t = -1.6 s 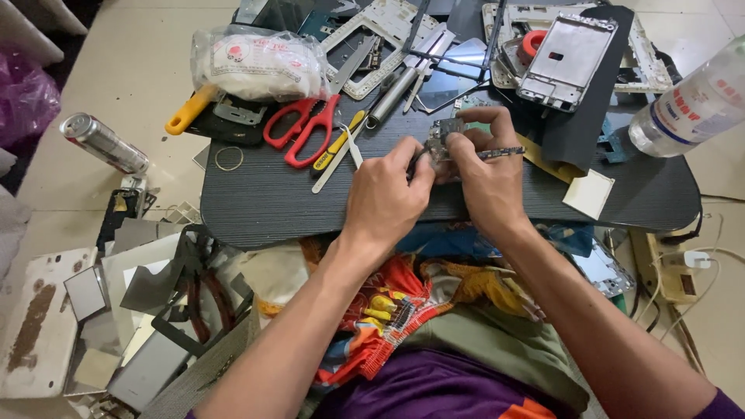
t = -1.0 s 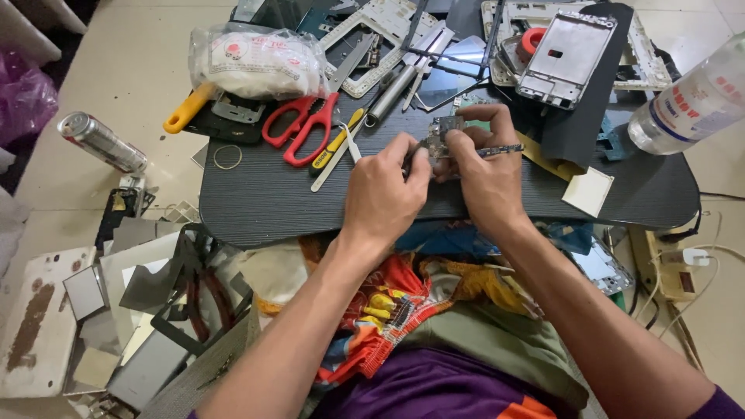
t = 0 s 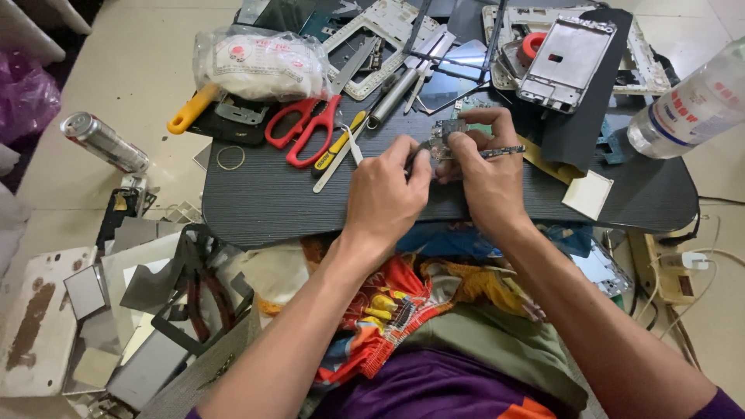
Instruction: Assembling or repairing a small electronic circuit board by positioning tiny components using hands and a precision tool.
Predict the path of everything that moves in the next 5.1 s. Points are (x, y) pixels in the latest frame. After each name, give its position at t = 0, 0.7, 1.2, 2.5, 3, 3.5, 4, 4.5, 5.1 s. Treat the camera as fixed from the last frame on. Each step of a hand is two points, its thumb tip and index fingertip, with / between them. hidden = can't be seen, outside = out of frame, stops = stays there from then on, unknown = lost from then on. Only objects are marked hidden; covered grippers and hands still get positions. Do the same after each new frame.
small circuit board with long thin arm: (447, 137) (446, 138) (445, 139) (445, 138) (447, 138) (445, 138) (444, 148) stops
right hand: (458, 135)/(464, 115) (458, 134)/(462, 116) (457, 136)/(461, 118) (456, 137)/(461, 117) (457, 135)/(461, 117) (458, 136)/(459, 120) (452, 142)/(438, 121) stops

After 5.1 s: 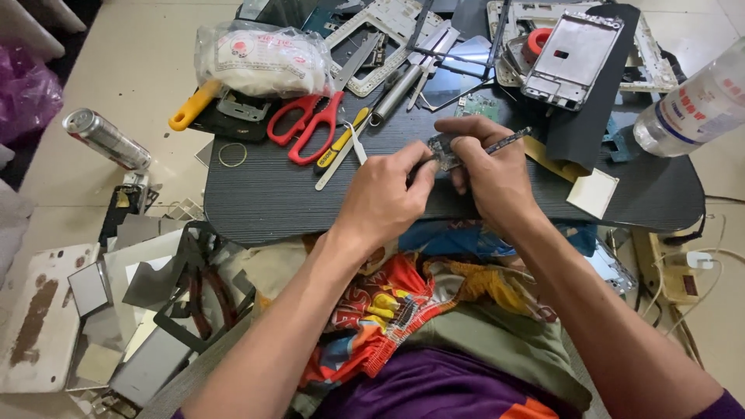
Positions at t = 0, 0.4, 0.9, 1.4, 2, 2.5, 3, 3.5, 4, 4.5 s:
small circuit board with long thin arm: (446, 149) (445, 149) (458, 134) (436, 156) (433, 163) (432, 161) (438, 159) (442, 161) (436, 162) (431, 160)
curved metal tweezers: (359, 147) (359, 147) (359, 147) (356, 146) (354, 144) (405, 147) (417, 144) (437, 166) (404, 162) (404, 175)
razor blade: (426, 159) (425, 160) (389, 129) (384, 162) stops
left hand: (433, 165)/(432, 173) (433, 165)/(432, 174) (398, 126)/(400, 135) (371, 162)/(355, 145) (358, 154)/(355, 144) (410, 150)/(402, 144) (419, 153)/(406, 157) (435, 167)/(432, 173) (404, 165)/(401, 173) (399, 186)/(394, 192)
right hand: (459, 145)/(439, 122) (456, 142)/(438, 124) (472, 122)/(480, 107) (441, 157)/(451, 130) (438, 178)/(439, 152) (431, 173)/(440, 149) (436, 171)/(446, 140) (454, 162)/(456, 150) (443, 164)/(448, 145) (437, 173)/(434, 159)

